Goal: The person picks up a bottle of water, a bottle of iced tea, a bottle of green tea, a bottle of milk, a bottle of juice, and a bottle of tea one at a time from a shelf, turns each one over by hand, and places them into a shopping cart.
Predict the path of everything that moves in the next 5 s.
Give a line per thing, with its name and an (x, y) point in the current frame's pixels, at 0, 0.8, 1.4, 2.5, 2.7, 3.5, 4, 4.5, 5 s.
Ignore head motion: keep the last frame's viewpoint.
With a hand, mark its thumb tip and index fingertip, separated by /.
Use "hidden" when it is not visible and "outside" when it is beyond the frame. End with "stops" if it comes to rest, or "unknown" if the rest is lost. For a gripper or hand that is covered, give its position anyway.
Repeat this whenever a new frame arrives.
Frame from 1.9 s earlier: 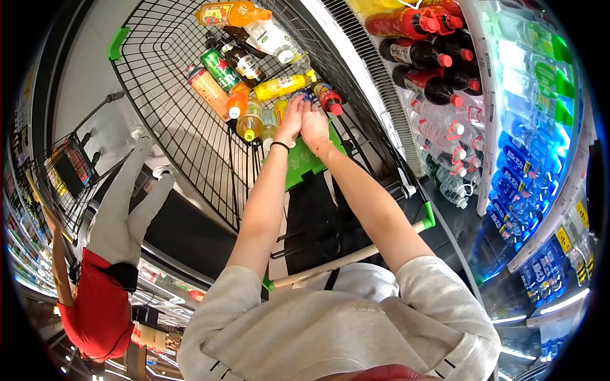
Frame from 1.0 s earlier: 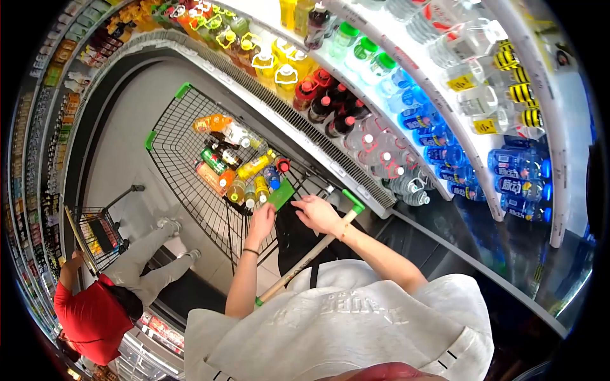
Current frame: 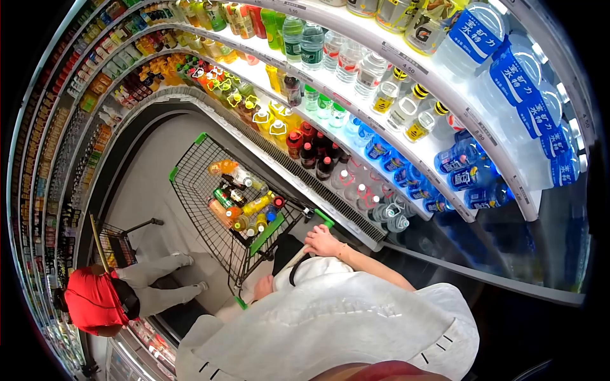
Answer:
black wire shopping cart with green trim: (243, 210) (224, 202) (200, 186) (173, 159) (168, 154) (170, 131) stops
left hand: (273, 284)/(271, 279) (256, 266)/(256, 270) (231, 246)/(234, 253) (202, 206)/(206, 215) (199, 200)/(203, 210) (266, 134)/(261, 143) (297, 67)/(309, 76) (304, 51)/(322, 56) (287, 63)/(306, 83)
right hand: (306, 252)/(309, 246) (284, 236)/(289, 230) (261, 218)/(265, 211) (232, 176)/(234, 172) (226, 170)/(229, 167) (263, 151)/(267, 155) (298, 47)/(307, 39) (306, 27)/(322, 30) (303, 35)/(314, 35)

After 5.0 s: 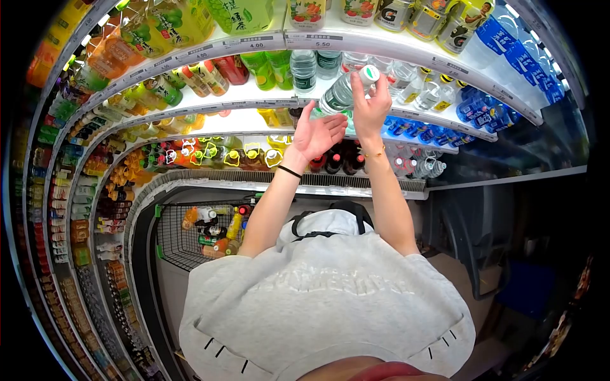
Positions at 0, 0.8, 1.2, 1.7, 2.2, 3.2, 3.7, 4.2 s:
clear water bottle with dark green label: (345, 91) (235, 188) (224, 208) (228, 209) (230, 193) (226, 222) (211, 266) (213, 274)
left hand: (312, 102)/(343, 114) (261, 220)/(248, 214) (244, 234)/(225, 230) (261, 228)/(231, 231) (255, 230)/(250, 211) (271, 240)/(246, 229) (242, 267)/(226, 264) (226, 275)/(227, 271)
right hand: (352, 76)/(360, 70) (201, 142)/(194, 156) (185, 167)/(185, 183) (192, 161)/(195, 173) (202, 139)/(198, 156) (189, 199)/(190, 207) (201, 260)/(202, 255) (221, 274)/(217, 270)

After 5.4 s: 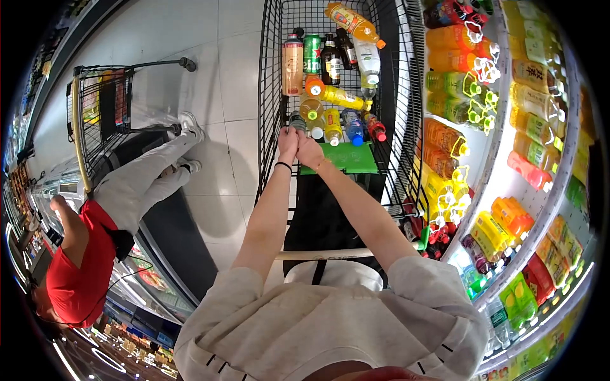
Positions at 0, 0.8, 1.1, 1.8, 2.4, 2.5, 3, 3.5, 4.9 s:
black wire shopping cart with green trim: (335, 95) (335, 95) (351, 109) (359, 119) (374, 106) (379, 102) (394, 85) (403, 76) hidden
clear water bottle with dark green label: (297, 124) (419, 181) stops
left hand: (291, 127)/(289, 128) (330, 222)/(324, 221) (347, 262)/(334, 257) (351, 260)/(328, 256) (354, 241)/(330, 240) (355, 236)/(330, 236) (362, 219)/(334, 223) (353, 192)/(325, 195) (554, 259)/(546, 263)
right hand: (294, 145)/(298, 131) (382, 260)/(388, 250) (392, 269)/(400, 262) (389, 260)/(398, 253) (397, 243)/(406, 236) (397, 240)/(407, 232) (401, 217)/(410, 209) (403, 203)/(412, 196) (565, 289)/(563, 297)

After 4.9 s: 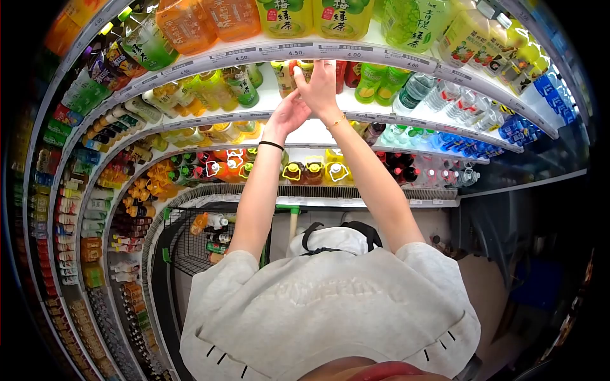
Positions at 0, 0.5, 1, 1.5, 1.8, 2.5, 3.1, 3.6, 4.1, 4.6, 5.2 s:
yellow-green and orange iced tea bottle: (305, 74) (310, 78) (338, 123) (328, 154) (314, 153) (288, 150) (305, 154) (309, 151) (316, 146) (309, 150) (270, 228)
left hand: (299, 88)/(313, 88) (299, 90)/(319, 89) (302, 133)/(334, 134) (306, 193)/(332, 182) (305, 197)/(319, 186) (306, 193)/(286, 178) (298, 207)/(304, 177) (325, 198)/(298, 179) (330, 200)/(314, 174) (314, 201)/(296, 178) (299, 248)/(267, 246)
right hand: (296, 70)/(310, 55) (304, 73)/(315, 62) (378, 89)/(367, 82) (344, 98)/(326, 100) (321, 96)/(300, 99) (285, 98)/(268, 98) (305, 91)/(283, 94) (307, 93)/(285, 93) (321, 87)/(295, 89) (313, 94)/(298, 108) (238, 219)/(237, 213)

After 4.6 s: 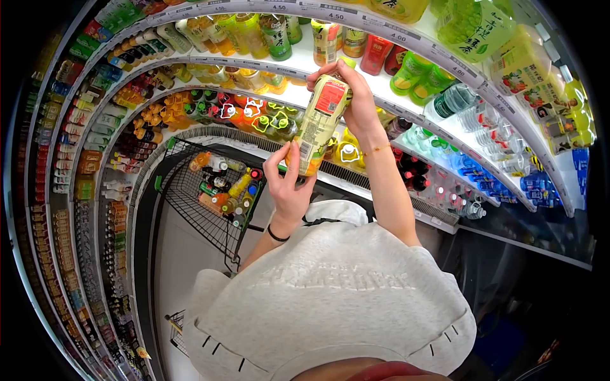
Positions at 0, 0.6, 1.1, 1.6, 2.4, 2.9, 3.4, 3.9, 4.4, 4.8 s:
yellow-green and orange iced tea bottle: (321, 119) (251, 188) (205, 216) (208, 228) (217, 220) stops
left hand: (309, 171)/(295, 142) (279, 214)/(249, 201) (222, 222)/(208, 215) (211, 232)/(215, 231) (221, 223)/(221, 220) (224, 223)/(224, 219) (220, 228)/(221, 227) (248, 240)/(247, 242) (267, 238)/(265, 245) (265, 237)/(263, 245)
right hand: (341, 61)/(321, 72) (225, 165)/(227, 159) (195, 220)/(193, 210) (207, 231)/(204, 226) (218, 222)/(216, 220) (219, 222)/(218, 220) (222, 218)/(221, 216) (274, 204)/(271, 199) (284, 205)/(276, 201) (283, 204)/(275, 199)

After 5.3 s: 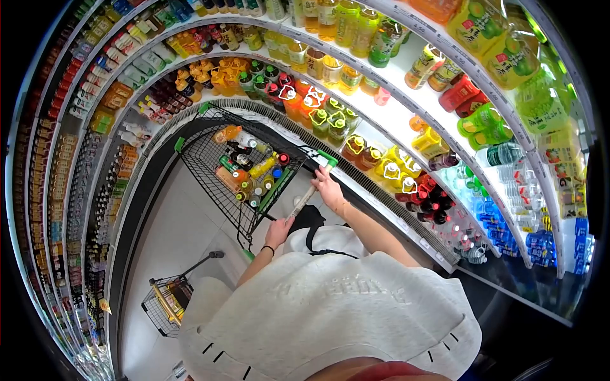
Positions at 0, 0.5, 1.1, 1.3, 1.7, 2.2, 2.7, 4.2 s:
black wire shopping cart with green trim: (248, 167) (233, 160) (225, 157) (225, 156) (225, 156) (223, 156) (226, 154) (228, 153)
left hand: (293, 218)/(287, 225) (272, 203)/(267, 213) (257, 196)/(252, 207) (257, 196)/(253, 207) (257, 195)/(253, 206) (256, 195)/(252, 206) (258, 195)/(254, 204) (260, 184)/(260, 194)
right hand: (320, 188)/(312, 182) (296, 173)/(290, 168) (280, 166)/(276, 162) (281, 166)/(276, 162) (279, 164)/(274, 159) (279, 164)/(273, 158) (279, 164)/(273, 157) (286, 169)/(277, 159)

